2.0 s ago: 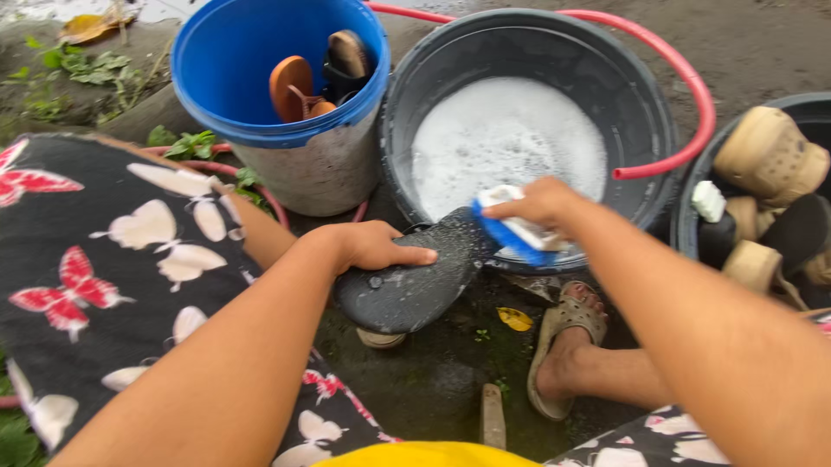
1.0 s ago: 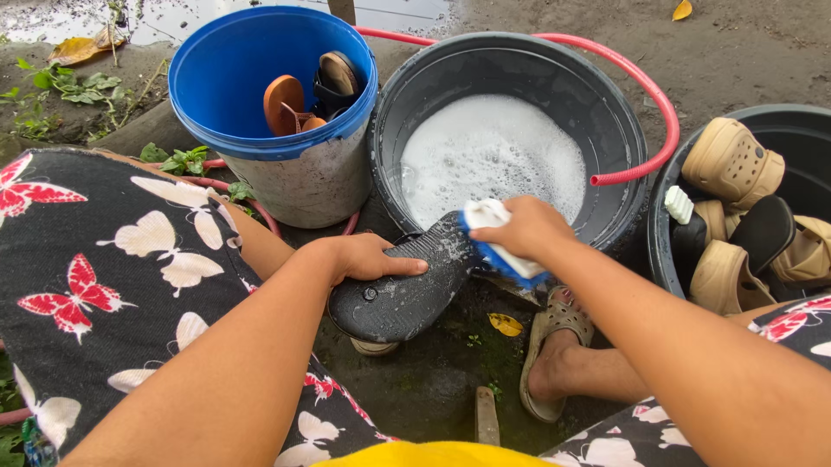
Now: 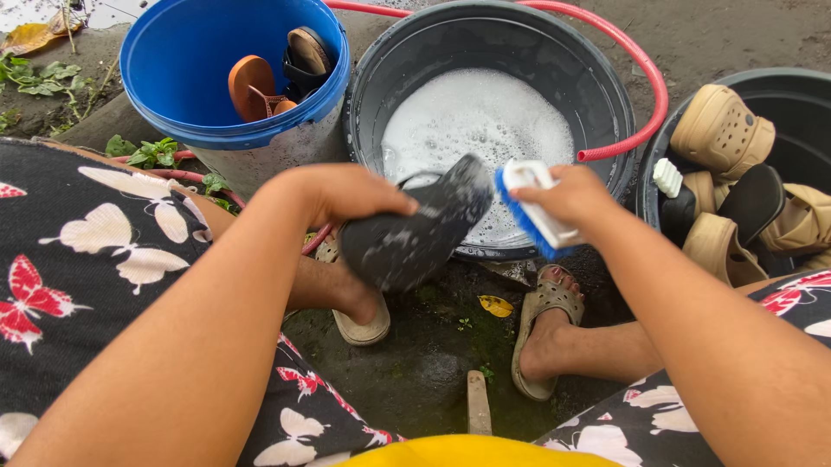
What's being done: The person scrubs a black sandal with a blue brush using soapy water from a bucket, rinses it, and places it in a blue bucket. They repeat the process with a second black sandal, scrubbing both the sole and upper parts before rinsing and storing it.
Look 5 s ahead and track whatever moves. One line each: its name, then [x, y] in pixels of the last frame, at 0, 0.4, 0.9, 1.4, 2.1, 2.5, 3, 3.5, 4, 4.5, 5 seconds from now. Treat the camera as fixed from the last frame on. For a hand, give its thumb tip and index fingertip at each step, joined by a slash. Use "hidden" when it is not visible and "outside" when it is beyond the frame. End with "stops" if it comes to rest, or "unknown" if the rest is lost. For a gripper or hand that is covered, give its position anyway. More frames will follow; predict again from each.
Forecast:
black flip-flop with white edge stripe: [415, 227] [463, 145] [488, 155] [461, 183] [535, 137] [491, 190] [433, 254] [425, 255] [433, 256] [438, 256] [441, 261]
white scrub brush with blue bristles: [535, 205] [537, 195] [517, 231] [532, 210] [607, 190] [587, 167] [480, 244] [483, 255] [508, 260] [497, 249] [455, 220]
left hand: [411, 208]/[405, 216] [439, 167]/[444, 161] [446, 205]/[469, 189] [469, 211]/[455, 204] [523, 138]/[489, 111] [507, 144]/[487, 171] [404, 197]/[380, 212] [390, 205]/[368, 218] [399, 204]/[377, 216] [405, 204]/[383, 217] [407, 206]/[384, 217]
right hand: [514, 194]/[532, 186] [539, 183]/[553, 152] [519, 209]/[526, 180] [532, 194]/[526, 170] [588, 118]/[604, 151] [537, 102]/[555, 108] [458, 236]/[485, 219] [462, 253]/[490, 218] [481, 259]/[501, 228] [478, 256]/[500, 219] [437, 231]/[463, 192]

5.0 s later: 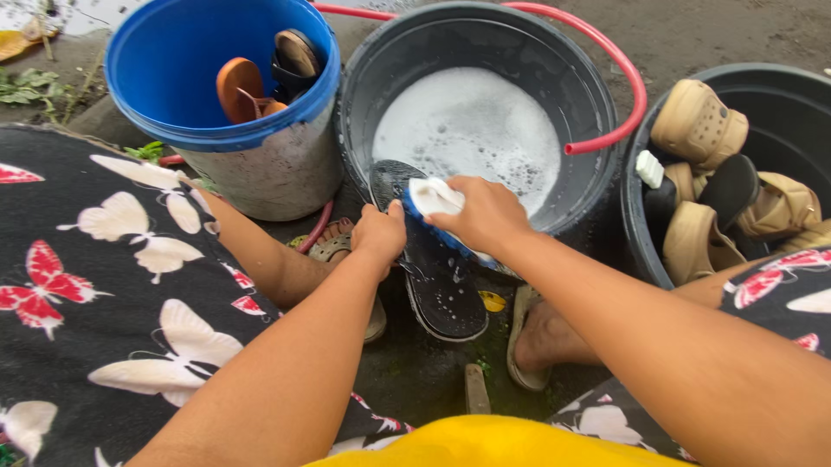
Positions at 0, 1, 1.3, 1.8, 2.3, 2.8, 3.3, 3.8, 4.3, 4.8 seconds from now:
black flip-flop with white edge stripe: [431, 257] [464, 194] [448, 220] [400, 223] [400, 216] [398, 227] [398, 222] [428, 214] [446, 211] [427, 216]
white scrub brush with blue bristles: [445, 214] [583, 195] [546, 197] [433, 232] [436, 235] [430, 219] [446, 223] [490, 216] [536, 231] [469, 229]
left hand: [398, 204]/[375, 216] [390, 172]/[366, 193] [385, 201]/[360, 210] [382, 207]/[365, 208] [378, 206]/[360, 207] [390, 210]/[374, 207] [388, 208]/[374, 205] [386, 205]/[369, 180] [416, 217]/[363, 188] [383, 203]/[366, 201]
right hand: [428, 224]/[451, 188] [551, 180]/[555, 189] [522, 204]/[542, 149] [417, 244]/[434, 201] [422, 247]/[441, 204] [416, 230]/[435, 186] [434, 239]/[443, 195] [477, 232]/[492, 193] [517, 228]/[536, 205] [454, 234]/[477, 200]

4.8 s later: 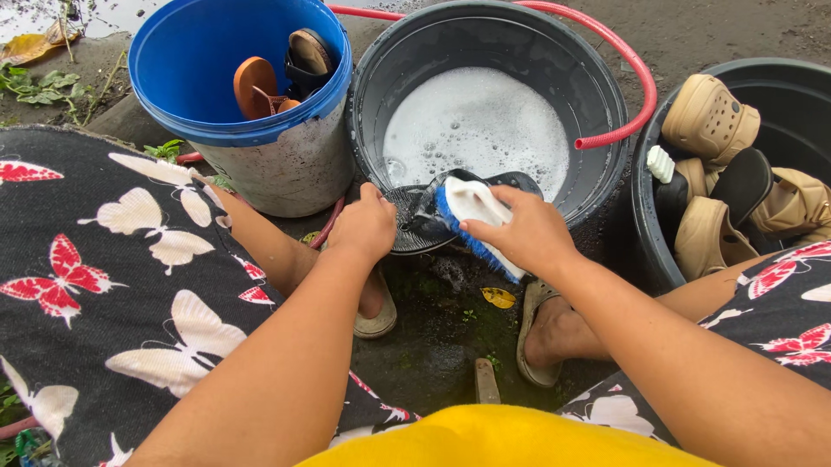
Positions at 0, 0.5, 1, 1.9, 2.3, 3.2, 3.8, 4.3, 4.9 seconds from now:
black flip-flop with white edge stripe: [435, 211] [451, 206] [442, 210] [473, 171] [470, 182] [474, 103] [446, 172] outside [198, 8]
white scrub brush with blue bristles: [478, 224] [515, 207] [502, 225] [555, 190] [520, 171] [534, 182] [563, 209] [569, 216] [580, 223]
left hand: [392, 199]/[375, 197] [444, 218]/[380, 188] [409, 209]/[375, 194] [428, 155]/[402, 145] [434, 195]/[430, 162] [438, 103]/[435, 74] [415, 151]/[416, 121] outside outside
right hand: [463, 229]/[485, 196] [503, 201]/[514, 183] [488, 234]/[509, 197] [545, 182]/[575, 163] [514, 188]/[532, 148] [527, 173]/[550, 154] [554, 192]/[571, 181] [563, 197]/[581, 189] [574, 202]/[592, 197]

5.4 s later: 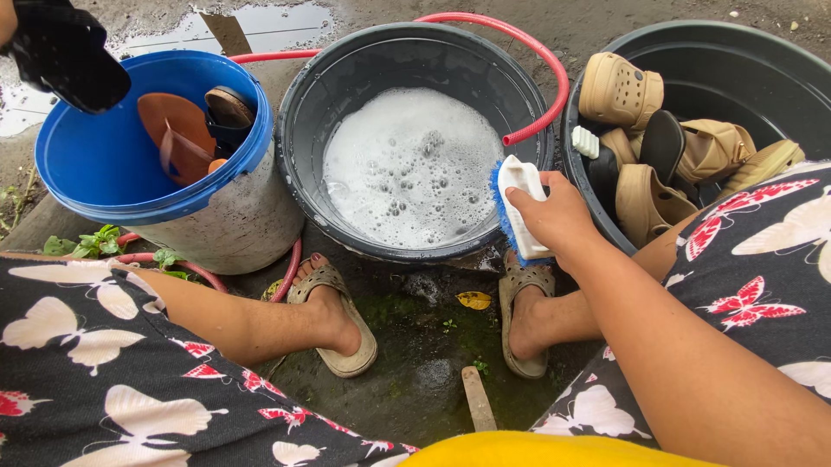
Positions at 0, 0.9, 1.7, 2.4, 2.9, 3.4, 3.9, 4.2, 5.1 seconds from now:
black flip-flop with white edge stripe: [65, 54] [174, 157] stops
black flip-flop: [661, 147] [661, 147] [661, 147] [677, 107] [560, 132] [460, 153] [373, 172] [392, 195] [381, 171]
white scrub brush with blue bristles: [521, 209] [555, 183] [699, 95] [764, 27] [653, 80] [552, 129] [462, 173] [474, 211] [572, 139]
left hand: [79, 90]/[85, 57] [165, 119]/[165, 100] [329, 181]/[332, 170] [333, 204]/[333, 197] [336, 208]/[337, 200] [354, 105]/[399, 145] [363, 181]/[370, 188] [373, 216]/[359, 207] [377, 192]/[363, 184]
right hand: [511, 193]/[531, 180] [550, 172]/[575, 147] [654, 133]/[691, 131] [706, 66]/[725, 76] unknown

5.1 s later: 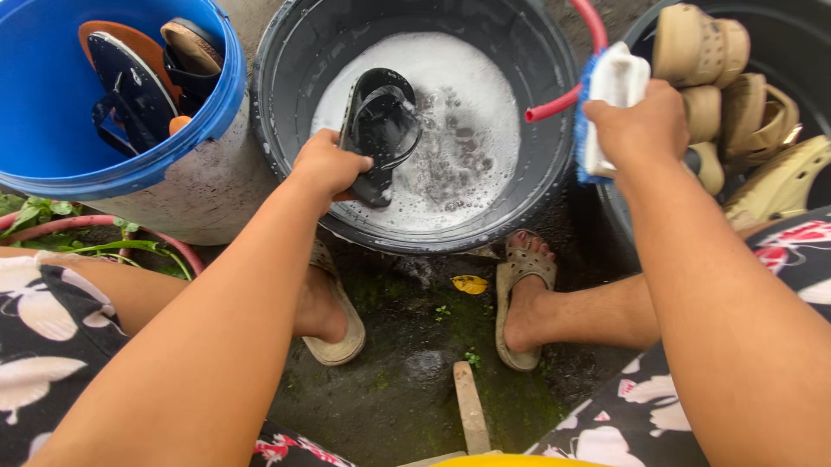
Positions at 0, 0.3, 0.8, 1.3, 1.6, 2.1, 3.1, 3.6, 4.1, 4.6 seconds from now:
black flip-flop: [379, 135] [403, 168] [409, 226] [406, 258] [419, 244] [418, 243] [409, 243] [417, 238] [411, 243] [412, 243]
white scrub brush with blue bristles: [610, 112] [640, 125] [585, 97] [417, 208] [491, 197] [501, 191] [534, 193] [555, 185] [518, 220] [484, 260]
left hand: [373, 162]/[358, 150] [380, 200]/[366, 180] [368, 256]/[370, 229] [359, 276]/[352, 249] [359, 275]/[354, 244] [358, 274]/[352, 241] [351, 272]/[342, 238] [354, 267]/[348, 237] [354, 269]/[351, 243] [358, 273]/[358, 244]
right hand: [584, 110]/[616, 97] [622, 118]/[661, 120] [566, 104]/[598, 76] [425, 220]/[426, 181] [481, 208]/[483, 175] [491, 204]/[490, 172] [516, 204]/[510, 173] [530, 202]/[521, 170] [515, 239]/[519, 195] [477, 285]/[486, 236]

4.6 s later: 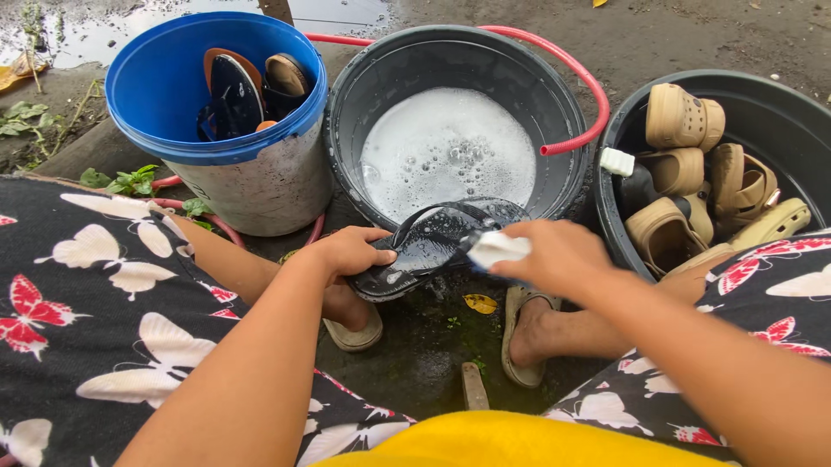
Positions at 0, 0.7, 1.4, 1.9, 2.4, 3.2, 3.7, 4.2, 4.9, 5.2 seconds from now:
black flip-flop: [439, 244] [436, 242] [443, 242] [445, 240] [443, 240] [414, 229] [416, 244] [426, 241] [423, 237] [425, 245]
white scrub brush with blue bristles: [504, 253] [532, 237] [540, 229] [541, 240] [532, 237] [511, 239] [482, 217] [485, 208] [520, 253] [456, 204]
left hand: [393, 257]/[394, 238] [394, 255]/[396, 238] [398, 261]/[399, 241] [401, 255]/[404, 239] [404, 259]/[402, 239] [443, 241]/[415, 195] [432, 239]/[418, 220] [445, 252]/[423, 228] stops
right hand: [497, 270]/[506, 236] [523, 257]/[533, 224] [528, 236]/[539, 199] [526, 240]/[542, 216] [516, 238]/[531, 219] [499, 242]/[513, 214] [475, 225]/[487, 197] [476, 216]/[486, 192] [503, 249]/[512, 215] [462, 215]/[468, 184]

